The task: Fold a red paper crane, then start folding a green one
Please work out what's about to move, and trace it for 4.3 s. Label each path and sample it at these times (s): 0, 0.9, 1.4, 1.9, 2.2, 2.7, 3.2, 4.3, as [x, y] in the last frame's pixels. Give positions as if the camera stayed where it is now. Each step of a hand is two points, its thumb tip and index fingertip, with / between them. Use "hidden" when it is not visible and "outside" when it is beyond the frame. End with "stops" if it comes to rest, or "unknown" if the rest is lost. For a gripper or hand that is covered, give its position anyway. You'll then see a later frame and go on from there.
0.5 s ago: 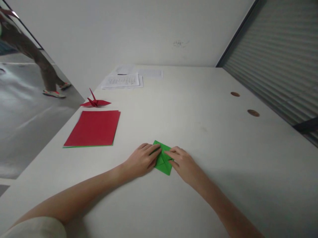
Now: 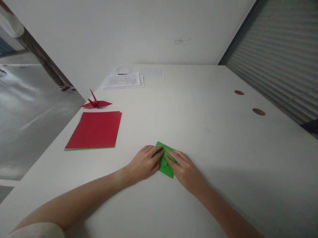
right hand: [170, 164]/[162, 157] [170, 164]/[164, 160] [170, 164]/[163, 160] [171, 166]/[164, 160] [171, 167]/[164, 160] [172, 165]/[166, 158] [172, 164]/[169, 161] [173, 165]/[170, 162]

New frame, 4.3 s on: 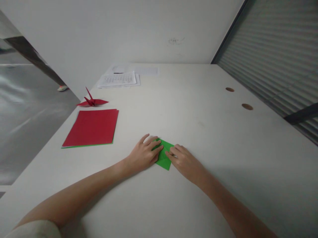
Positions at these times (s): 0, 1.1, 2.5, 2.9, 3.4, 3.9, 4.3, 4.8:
folded green origami paper: [163, 153] [164, 154] [160, 145] [165, 147] stops
left hand: [158, 154]/[164, 148] [158, 155]/[164, 149] [156, 152]/[157, 151] [157, 155]/[162, 152] [159, 168]/[168, 164] [158, 168]/[167, 167] stops
right hand: [170, 158]/[167, 155] [161, 171]/[169, 159] [174, 151]/[169, 156] [169, 153]/[164, 148] [171, 148]/[169, 141] [172, 143]/[172, 144] stops

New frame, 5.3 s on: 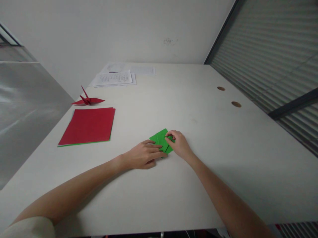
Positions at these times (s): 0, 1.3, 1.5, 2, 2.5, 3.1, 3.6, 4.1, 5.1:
right hand: [167, 138]/[166, 138] [167, 138]/[165, 137] [167, 137]/[166, 137] [168, 137]/[166, 138] [169, 137]/[167, 138] [170, 135]/[170, 137] [172, 134]/[171, 135] [167, 148]/[163, 150] [168, 137]/[167, 138]

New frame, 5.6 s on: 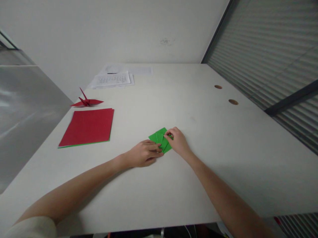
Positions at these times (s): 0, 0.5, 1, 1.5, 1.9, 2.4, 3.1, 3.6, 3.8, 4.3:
folded green origami paper: [162, 140] [162, 140] [162, 140] [162, 140] [162, 140] [161, 140] [162, 139] [160, 143] [159, 144] [158, 147]
left hand: [157, 157]/[165, 157] [154, 155]/[164, 155] [155, 158]/[163, 158] [155, 159]/[166, 155] [156, 160]/[165, 156] [155, 160]/[165, 156] [156, 160]/[165, 156] [157, 152]/[159, 147] stops
right hand: [166, 135]/[165, 136] [166, 135]/[165, 136] [166, 135]/[165, 136] [166, 135]/[165, 136] [166, 134]/[165, 134] [168, 142]/[167, 145] [170, 139]/[164, 139] [166, 151]/[160, 148] [164, 155]/[160, 149] [161, 152]/[160, 150]

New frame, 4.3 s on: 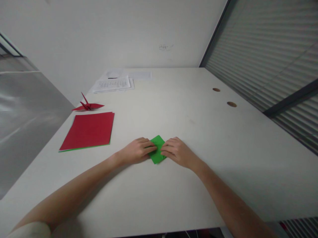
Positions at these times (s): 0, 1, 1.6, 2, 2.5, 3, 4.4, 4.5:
folded green origami paper: [158, 149] [158, 140] [156, 142] [156, 143] [159, 143] stops
left hand: [154, 156]/[157, 150] [156, 156]/[159, 149] [157, 156]/[157, 148] [156, 154]/[153, 151] [155, 160]/[156, 153] [157, 170]/[161, 159] [161, 172]/[159, 166] [161, 172]/[158, 166]
right hand: [161, 155]/[160, 153] [167, 144]/[164, 136] [161, 155]/[158, 153] [163, 155]/[157, 152] [168, 144]/[166, 146] [167, 140]/[168, 142] stops

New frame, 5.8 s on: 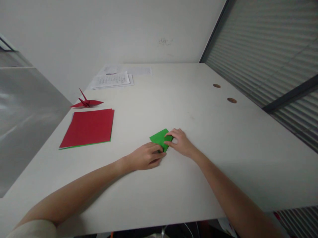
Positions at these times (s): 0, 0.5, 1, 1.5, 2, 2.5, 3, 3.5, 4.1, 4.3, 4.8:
left hand: [161, 160]/[166, 157] [155, 154]/[160, 153] [156, 155]/[159, 155] [160, 150]/[158, 150] [160, 154]/[157, 155] [159, 155]/[157, 156] [159, 153]/[158, 155] [158, 152]/[159, 152] [159, 153]/[161, 152] [159, 154]/[164, 150] [160, 154]/[164, 149]
right hand: [165, 141]/[166, 138] [166, 151]/[163, 149] [163, 149]/[164, 149] [163, 148]/[164, 147] [171, 139]/[171, 142] [171, 135]/[174, 138] stops

